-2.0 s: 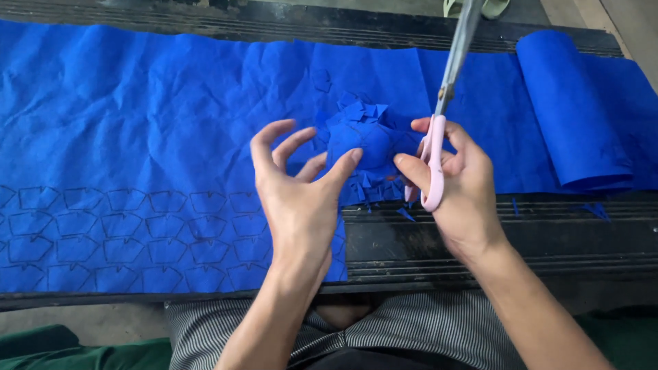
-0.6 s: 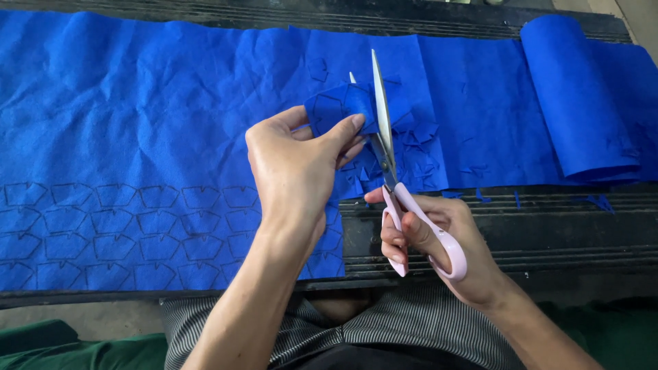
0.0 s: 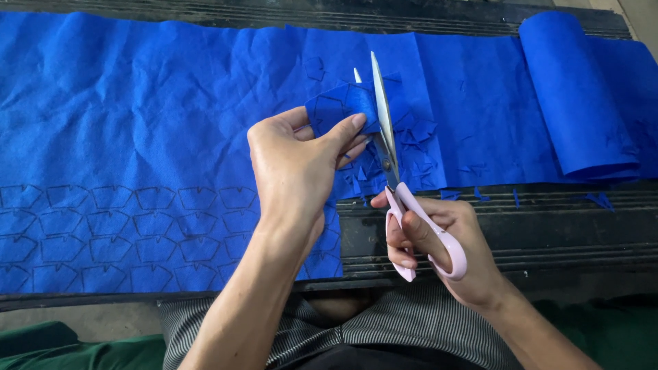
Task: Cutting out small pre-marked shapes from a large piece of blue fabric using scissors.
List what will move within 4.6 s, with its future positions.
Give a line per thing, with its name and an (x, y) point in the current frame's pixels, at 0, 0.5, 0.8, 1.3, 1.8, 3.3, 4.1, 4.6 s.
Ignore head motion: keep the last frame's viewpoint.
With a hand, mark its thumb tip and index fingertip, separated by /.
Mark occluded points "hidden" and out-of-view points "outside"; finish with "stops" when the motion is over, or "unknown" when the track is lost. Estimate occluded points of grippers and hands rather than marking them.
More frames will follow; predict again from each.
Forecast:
pink-handled scissors: (391, 173) (391, 177) (391, 179) (390, 180) (376, 206) (385, 165) (382, 135) (389, 147)
blue fabric strip with marked outlines: (342, 109) (343, 111) (342, 112) (343, 115) (323, 152) hidden hidden hidden
small blue fabric piece: hidden hidden hidden hidden hidden (347, 166) (342, 180) (329, 127)
left hand: (365, 114)/(340, 135) (366, 117)/(351, 126) (365, 120)/(350, 130) (366, 121)/(353, 131) (347, 153)/(338, 159) (347, 173)/(340, 165) (348, 185)/(355, 182) (339, 133)/(319, 135)
right hand: (405, 214)/(372, 206) (398, 219)/(376, 215) (396, 221)/(376, 216) (396, 226)/(376, 220) (377, 240)/(370, 248) (367, 208)/(367, 189) (356, 188)/(373, 149) (365, 192)/(366, 180)

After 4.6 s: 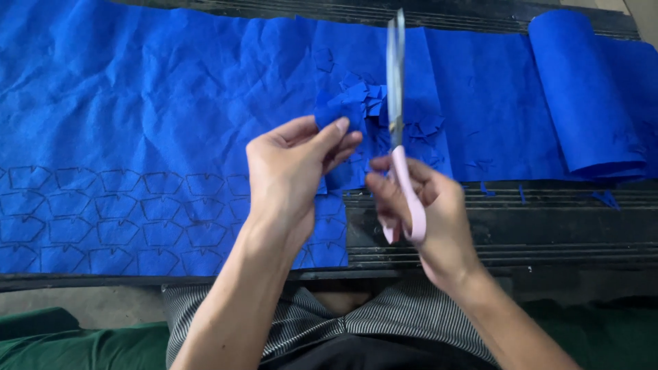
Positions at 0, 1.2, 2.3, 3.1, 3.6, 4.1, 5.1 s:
pink-handled scissors: (397, 136) (375, 165) (376, 165) (382, 170) (375, 175) stops
small blue fabric piece: (337, 115) (348, 103) (350, 103) (339, 109) (346, 105) (348, 107) (352, 113)
left hand: (347, 121)/(327, 122) (358, 104)/(338, 109) (362, 104)/(337, 109) (346, 116)/(324, 106) (350, 110)/(348, 122) (356, 115)/(352, 125) (361, 117)/(357, 135)
right hand: (372, 179)/(372, 169) (380, 205)/(354, 207) (371, 200)/(359, 215) (379, 209)/(368, 220) (382, 214)/(358, 223) (384, 219)/(358, 225) (376, 216)/(365, 231)

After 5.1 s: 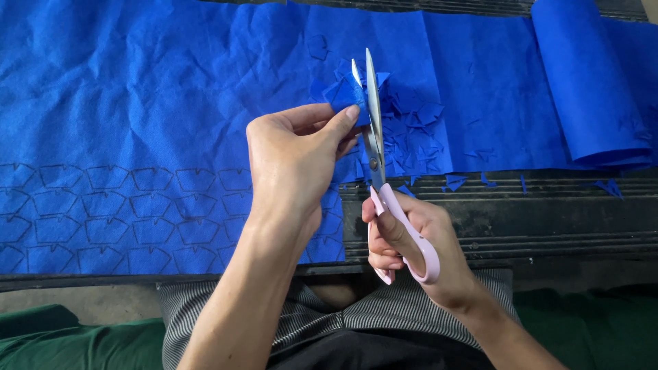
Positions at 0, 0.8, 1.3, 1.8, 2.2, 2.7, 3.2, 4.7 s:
left hand: (358, 106)/(354, 125) (344, 107)/(337, 111) (343, 105)/(342, 111) (354, 112)/(347, 113) (356, 113)/(350, 114) (359, 113)/(352, 115) (361, 111)/(354, 116) (336, 109)/(333, 92)
right hand: (374, 210)/(364, 225) (384, 210)/(371, 219) (379, 225)/(360, 228) (382, 220)/(360, 227) (382, 218)/(363, 226) (376, 215)/(368, 228) (374, 217)/(371, 231) (384, 221)/(363, 229)

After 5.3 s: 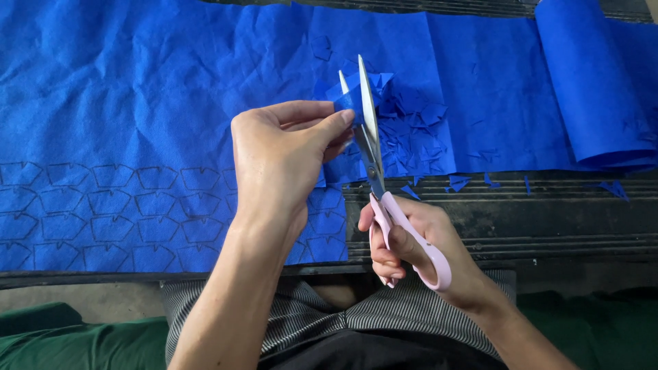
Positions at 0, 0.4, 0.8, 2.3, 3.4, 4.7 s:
left hand: (355, 112)/(342, 108) (359, 115)/(347, 111) (358, 116)/(345, 113) (340, 99)/(336, 96) (354, 112)/(351, 106) (353, 114)/(353, 105)
right hand: (386, 228)/(365, 235) (389, 225)/(367, 235) (385, 225)/(373, 236) (381, 226)/(367, 236) (388, 227)/(366, 232) (390, 227)/(379, 237)

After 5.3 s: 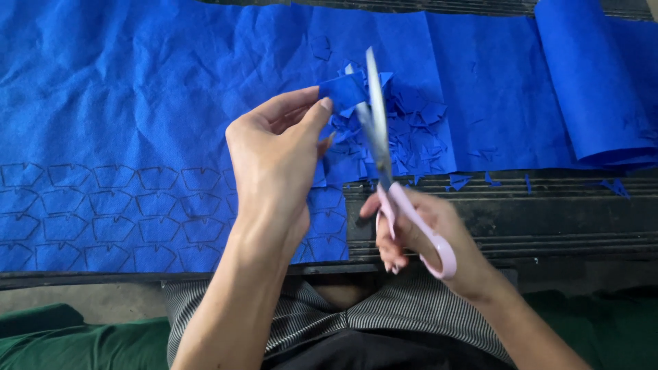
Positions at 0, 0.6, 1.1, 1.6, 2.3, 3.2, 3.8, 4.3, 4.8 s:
pink-handled scissors: (385, 172) (417, 80) (432, 81) (427, 81) (375, 160) (370, 165) (374, 166) (374, 171) (403, 159)
small blue fabric piece: (342, 92) (364, 103) (360, 103) (364, 118) (340, 98) (337, 99) (338, 100) (342, 106) (347, 148)
left hand: (331, 98)/(329, 90) (353, 110)/(351, 107) (348, 104)/(349, 103) (370, 113)/(354, 107) (347, 101)/(329, 100) (347, 104)/(340, 130) (352, 106)/(342, 130) (353, 110)/(336, 111) (341, 140)/(342, 143)
right hand: (392, 212)/(366, 215) (366, 131)/(386, 103) (386, 137)/(407, 108) (378, 131)/(399, 107) (379, 201)/(348, 187) (378, 208)/(346, 193) (381, 211)/(356, 206) (378, 216)/(361, 214) (398, 196)/(384, 197)

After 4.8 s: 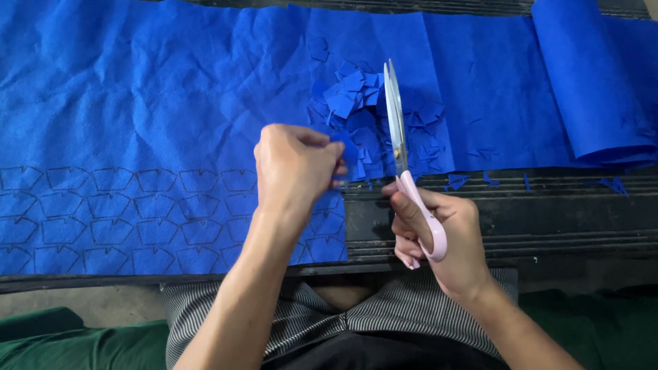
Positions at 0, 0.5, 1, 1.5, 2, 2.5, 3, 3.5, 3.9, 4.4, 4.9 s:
pink-handled scissors: (400, 161) (395, 162) (386, 160) (417, 103) (391, 153) (376, 159) (377, 161) (377, 164) (377, 165) (376, 169) (375, 171)
blue fabric strip with marked outlines: (321, 177) (321, 177) (315, 164) (367, 143) (337, 70) (350, 86) (355, 89) (352, 94) (351, 97) (351, 106) (349, 106)
left hand: (338, 143)/(339, 146) (308, 169)/(299, 132) (316, 182)/(301, 169) (377, 153)/(348, 132) (330, 75)/(310, 67) (354, 91)/(329, 88) (359, 95)/(335, 93) (360, 97)/(335, 97) (358, 96)/(332, 94) (355, 100)/(329, 98) (353, 101)/(328, 99)
right hand: (395, 198)/(382, 199) (385, 201)/(378, 199) (367, 207)/(369, 191) (379, 161)/(401, 122) (393, 193)/(361, 177) (384, 206)/(348, 182) (395, 212)/(351, 189) (387, 213)/(358, 200) (382, 213)/(359, 203) (385, 221)/(357, 203) (380, 221)/(362, 215)

